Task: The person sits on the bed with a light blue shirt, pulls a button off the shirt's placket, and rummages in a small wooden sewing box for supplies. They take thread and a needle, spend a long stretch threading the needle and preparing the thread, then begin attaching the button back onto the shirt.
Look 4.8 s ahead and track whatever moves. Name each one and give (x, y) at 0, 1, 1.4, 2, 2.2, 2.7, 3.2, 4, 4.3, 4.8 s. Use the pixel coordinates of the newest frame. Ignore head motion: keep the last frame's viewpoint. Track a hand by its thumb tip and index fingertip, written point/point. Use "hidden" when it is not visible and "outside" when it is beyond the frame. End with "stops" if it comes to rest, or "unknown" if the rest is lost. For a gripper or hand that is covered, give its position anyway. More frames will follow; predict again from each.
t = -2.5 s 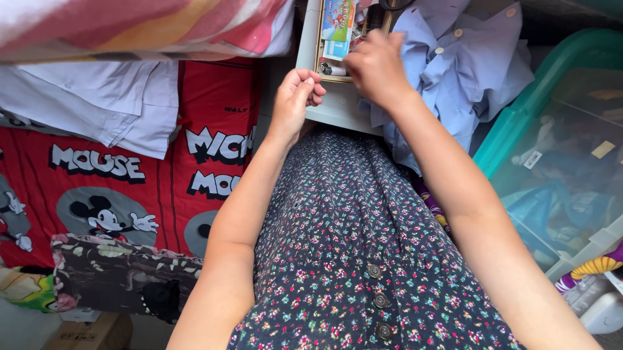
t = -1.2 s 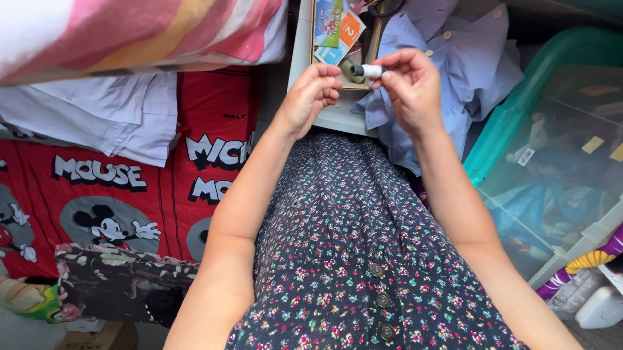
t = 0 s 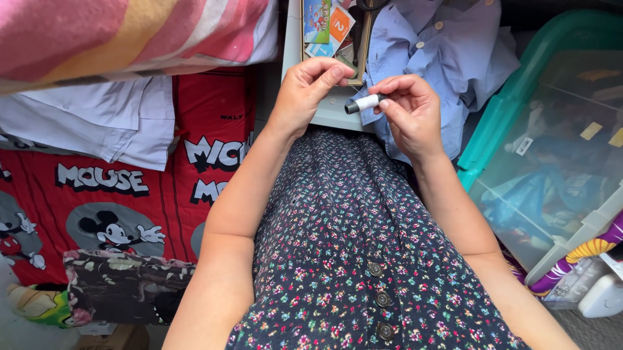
white thread spool: (365, 103) hidden hidden (328, 101) stops
sewing needle: (354, 80) hidden hidden hidden hidden hidden (346, 110) (381, 130) (385, 131) (391, 132)
left hand: (341, 69)/(350, 72) (344, 77)/(346, 77) (366, 96)/(361, 90) (305, 74)/(328, 64) (309, 80)/(321, 81) (322, 112)/(346, 97) (351, 114)/(333, 71) (376, 140)/(378, 132) (382, 143)/(382, 136) (383, 144)/(384, 136)
right hand: (382, 103)/(388, 88) (360, 75)/(352, 66) (366, 85)/(364, 84) (452, 57)/(447, 56) (470, 77)/(473, 70) (400, 96)/(402, 94) (390, 115)/(393, 112) (388, 129)/(391, 132) (394, 132)/(397, 135) (398, 134)/(399, 137)

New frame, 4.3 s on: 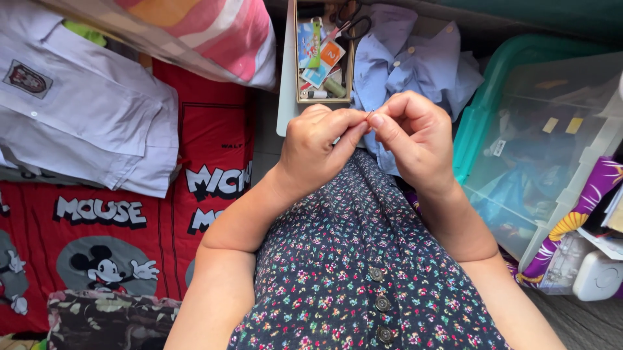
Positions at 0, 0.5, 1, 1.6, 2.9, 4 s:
sewing needle: (368, 115) (373, 114) (372, 115) (371, 116) (371, 112) (365, 137)
right hand: (376, 118)/(380, 122) (380, 119)/(381, 122) (380, 120)/(381, 123) (379, 120)/(380, 124) (377, 120)/(381, 121) (374, 142)/(375, 143)

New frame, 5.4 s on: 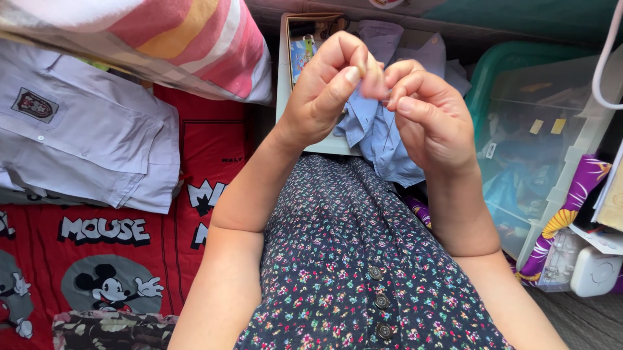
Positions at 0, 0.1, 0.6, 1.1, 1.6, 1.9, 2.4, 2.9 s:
sewing needle: (386, 101) (386, 99) (417, 89) (447, 65) (480, 24) (485, 35) (467, 59) (484, 58)
length of white thread: (375, 89) (378, 88) (392, 85) (415, 72) (428, 50) (415, 60) (405, 74) (431, 71)
left hand: (359, 69)/(361, 70) (359, 68)/(359, 71) (359, 80)/(361, 72) (363, 101)/(369, 89) (325, 93)/(337, 108) (331, 95)/(330, 104) (319, 97)/(321, 104) (332, 95)/(336, 86)
right hand: (408, 104)/(400, 106) (412, 107)/(403, 109) (430, 86)/(422, 84) (454, 66)/(459, 61) (500, 23)/(488, 28) (501, 35)/(494, 34) (476, 60)/(470, 57) (495, 57)/(492, 51)

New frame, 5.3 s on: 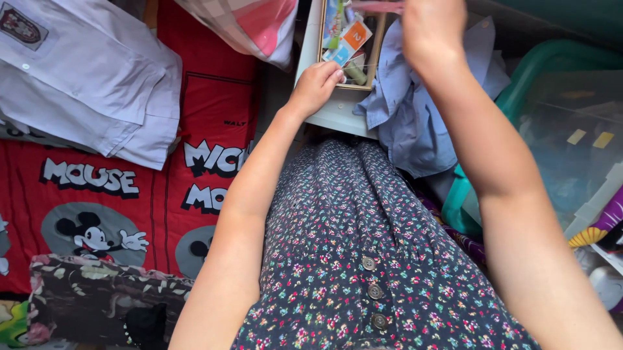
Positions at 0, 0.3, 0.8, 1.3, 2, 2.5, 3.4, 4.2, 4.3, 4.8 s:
black-handled scissors: (382, 7) (415, 108) (366, 99) (377, 114) (347, 59) (350, 50) (354, 55) stops
left hand: (339, 72)/(338, 78) (341, 73)/(340, 78) (342, 75)/(342, 80) (340, 70)/(338, 73) (339, 63)/(334, 46) (344, 72)/(341, 48) (374, 113)/(372, 108) (370, 112)/(370, 107) (376, 102)/(378, 100) (402, 80)/(412, 81)
right hand: (422, 18)/(417, 9) (408, 107)/(408, 115) (363, 108)/(362, 122) (367, 118)/(372, 129) (335, 94)/(333, 91) (395, 70)/(395, 65) (399, 69)/(402, 68) (398, 68)/(399, 69) (398, 72)/(401, 73) (404, 93)/(405, 90)

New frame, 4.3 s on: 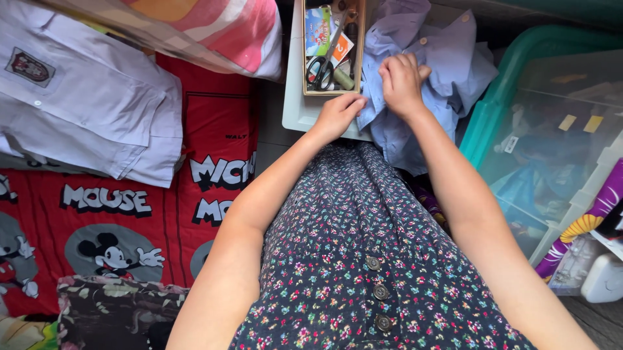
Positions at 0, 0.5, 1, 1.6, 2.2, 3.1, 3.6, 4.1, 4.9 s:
sewing needle: hidden hidden hidden (550, 136) (605, 112) (581, 220) (583, 177) (586, 129) (565, 144)
length of white thread: hidden hidden (419, 45) (515, 137) (565, 109) (556, 160) outside (561, 174) (550, 179)
left hand: (362, 101)/(365, 99) (384, 78)/(396, 77) (414, 68)/(415, 85) (482, 150)/(464, 150) (503, 161)/(506, 155) (511, 103)/(538, 81) (560, 146)/(584, 122) (551, 167)/(545, 153) (521, 174)/(523, 168)
right hand: (380, 70)/(383, 70) (385, 89)/(386, 87) (425, 113)/(441, 94) (559, 143)/(565, 143) (618, 131)/outside (564, 234)/(608, 241) (538, 214)/(603, 216) (543, 188)/outside (593, 162)/(611, 121)

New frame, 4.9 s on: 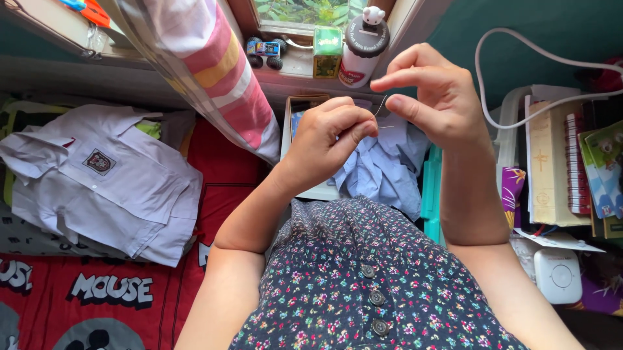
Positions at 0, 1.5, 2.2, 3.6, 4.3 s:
sewing needle: (381, 105) (371, 116) (401, 95) hidden hidden
length of white thread: (386, 126) (373, 120) (373, 104) (402, 94) (391, 103)
left hand: (371, 125)/(373, 124) (364, 118)/(364, 119) (335, 120)/(342, 120) (387, 98)/(387, 109) (386, 109)/(384, 118)
right hand: (388, 105)/(381, 85) (387, 128)/(378, 113) (409, 89)/(415, 94) (433, 85)/(443, 64) (385, 104)/(397, 96)

